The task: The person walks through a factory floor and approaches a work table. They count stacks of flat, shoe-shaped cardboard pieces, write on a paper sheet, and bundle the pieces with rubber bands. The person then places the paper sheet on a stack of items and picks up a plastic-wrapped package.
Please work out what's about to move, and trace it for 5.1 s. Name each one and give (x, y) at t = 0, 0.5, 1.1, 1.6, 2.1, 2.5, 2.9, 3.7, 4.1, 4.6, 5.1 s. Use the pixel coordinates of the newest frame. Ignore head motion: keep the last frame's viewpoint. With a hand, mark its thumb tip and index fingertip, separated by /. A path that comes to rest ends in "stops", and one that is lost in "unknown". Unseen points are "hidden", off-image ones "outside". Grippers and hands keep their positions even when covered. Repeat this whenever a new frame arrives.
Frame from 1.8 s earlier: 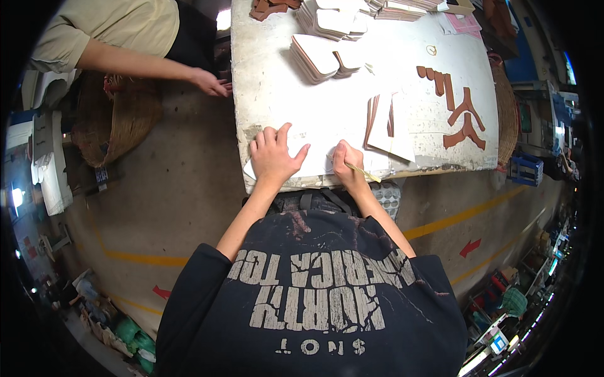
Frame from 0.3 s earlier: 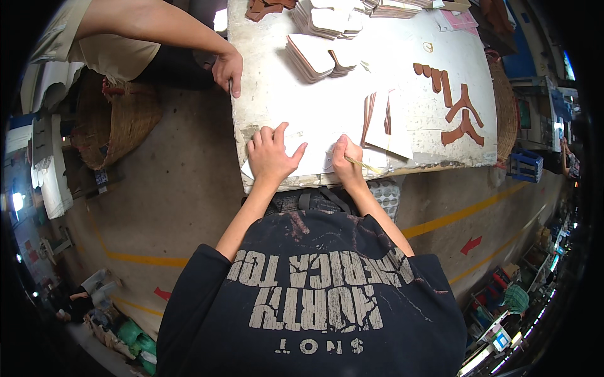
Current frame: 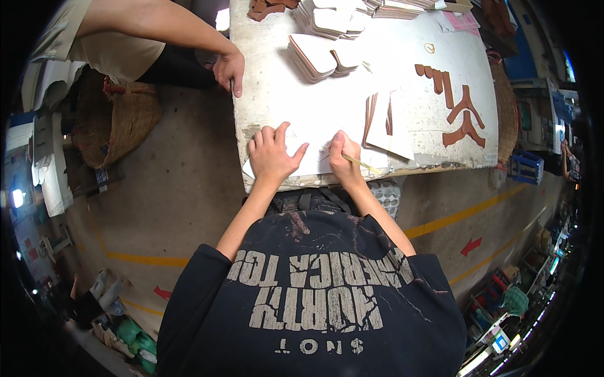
yellow pen: (359, 162) (346, 166) (345, 161) (344, 161) (348, 152) (359, 141) (393, 151) (379, 175) (352, 155) (347, 153) (347, 154)
right hand: (337, 134)/(331, 148) (329, 141)/(328, 151) (330, 140)/(330, 151) (330, 137)/(331, 147) (335, 133)/(330, 147) (343, 125)/(331, 146) (380, 142)/(403, 126) (376, 144)/(379, 132) (331, 131)/(331, 143) stops

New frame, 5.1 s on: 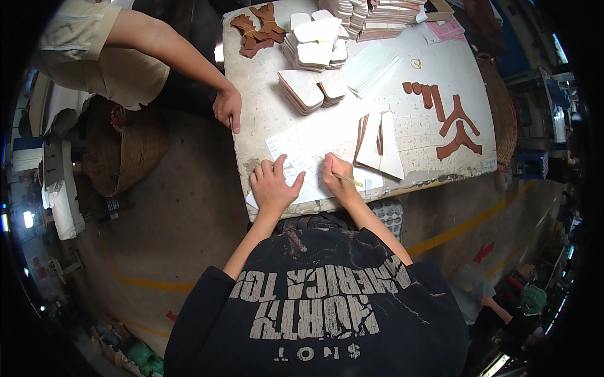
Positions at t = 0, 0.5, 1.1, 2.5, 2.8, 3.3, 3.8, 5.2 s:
yellow pen: (343, 178) (348, 193) (344, 194) (348, 189) (353, 178) (319, 196) (364, 198) (342, 210)
white paper tag: (304, 164) (304, 164) (304, 164) (304, 164) (304, 164) (305, 166) (373, 144) (372, 141)
bunch of white tags with yellow tie: hidden hidden hidden hidden hidden hidden (269, 187) (291, 194)
right hand: (325, 156)/(327, 167) (331, 170)/(330, 182) (322, 174)/(326, 184) (333, 167)/(332, 179) (332, 161)/(329, 176) (313, 182)/(321, 165) (360, 169)/(365, 164) (320, 186)/(330, 184)

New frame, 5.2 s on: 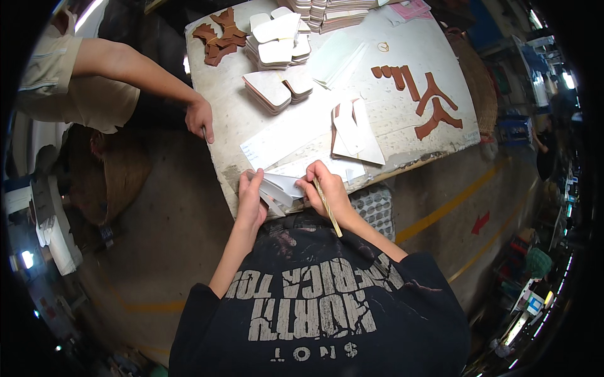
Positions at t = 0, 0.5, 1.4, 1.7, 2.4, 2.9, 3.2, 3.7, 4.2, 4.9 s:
yellow pen: (326, 204) (324, 204) (307, 204) (314, 197) (326, 161) (318, 167) (318, 167) (319, 168) (319, 167) (324, 164)
white paper tag: (285, 183) (289, 173) (282, 166) (297, 166) (290, 162) stops
bunch of white tags with yellow tie: (274, 195) (261, 204) (271, 203) (251, 207) (271, 174) stops
left hand: (260, 170)/(256, 168) (271, 174)/(273, 184) (257, 174)/(267, 187) (251, 171)/(256, 187) (284, 184)/(288, 161) stops
right hand: (300, 183)/(310, 180) (306, 177)/(312, 175) (296, 173)/(302, 170) (308, 173)/(317, 169) (304, 138)/(302, 153) (296, 146)/(299, 156) (296, 144)/(300, 155) (299, 144)/(301, 154) (302, 142)/(303, 152) (308, 140)/(304, 154)

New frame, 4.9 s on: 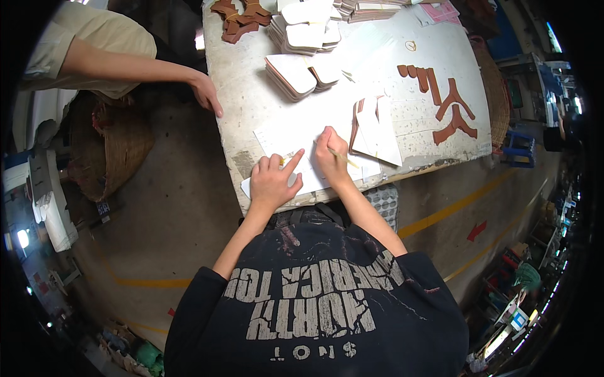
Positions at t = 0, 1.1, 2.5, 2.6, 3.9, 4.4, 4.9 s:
yellow pen: (340, 156) (338, 163) (340, 167) stops
right hand: (326, 129)/(320, 143) (320, 137)/(320, 148) (320, 143)/(323, 153) (321, 144)/(323, 154) (322, 148)/(323, 158) (327, 144)/(326, 156) (328, 144)/(327, 155)

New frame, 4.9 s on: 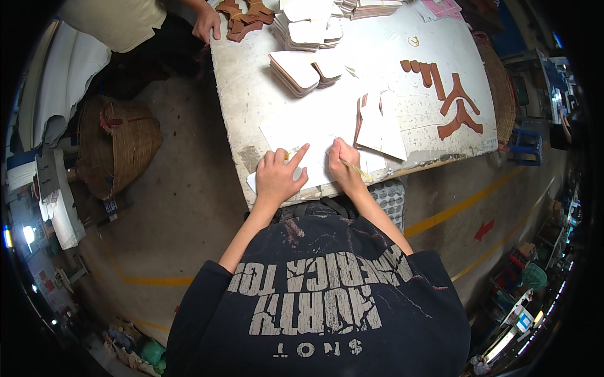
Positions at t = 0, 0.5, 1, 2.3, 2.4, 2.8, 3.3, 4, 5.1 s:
yellow pen: (349, 166) (350, 166) (350, 165) (348, 171) (348, 170) (351, 168) (356, 167) (353, 174) (366, 168)
right hand: (333, 142)/(332, 153) (334, 140)/(333, 151) (335, 139)/(333, 150) (332, 146)/(333, 157) (332, 146)/(334, 157) (335, 145)/(334, 155) (340, 144)/(338, 155) (336, 149)/(336, 160) (348, 141)/(342, 154)

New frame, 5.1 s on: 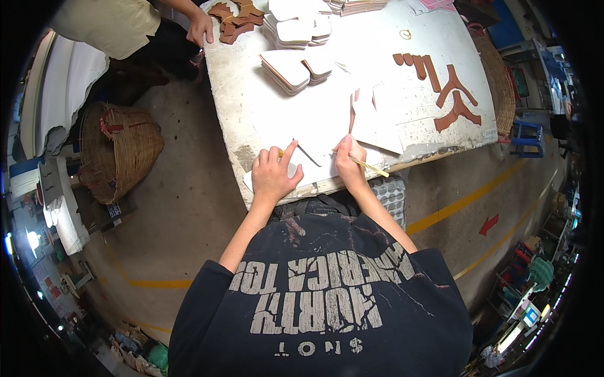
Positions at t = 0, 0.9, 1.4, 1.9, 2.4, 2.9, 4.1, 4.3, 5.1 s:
yellow pen: (362, 163) (349, 159) (350, 158) (354, 172) (349, 174) (350, 172) (380, 151) (367, 167) (338, 187)
bunch of white tags with yellow tie: (282, 156) (282, 157) (282, 156) (282, 156) (282, 156) (282, 156) (282, 170) (277, 175) (286, 196)
left hand: (296, 166)/(295, 141) (297, 166)/(299, 145) (296, 166)/(298, 145) (296, 166)/(298, 145) (296, 166)/(298, 145) (296, 166)/(298, 145) (294, 171)/(283, 149) (290, 192)/(272, 157) (293, 209)/(286, 169)
right hand: (343, 137)/(337, 151) (331, 134)/(330, 146) (335, 132)/(332, 146) (332, 149)/(331, 161) (329, 150)/(331, 160) (332, 147)/(334, 158) (346, 124)/(346, 135) (342, 139)/(328, 152) (297, 167)/(295, 172)

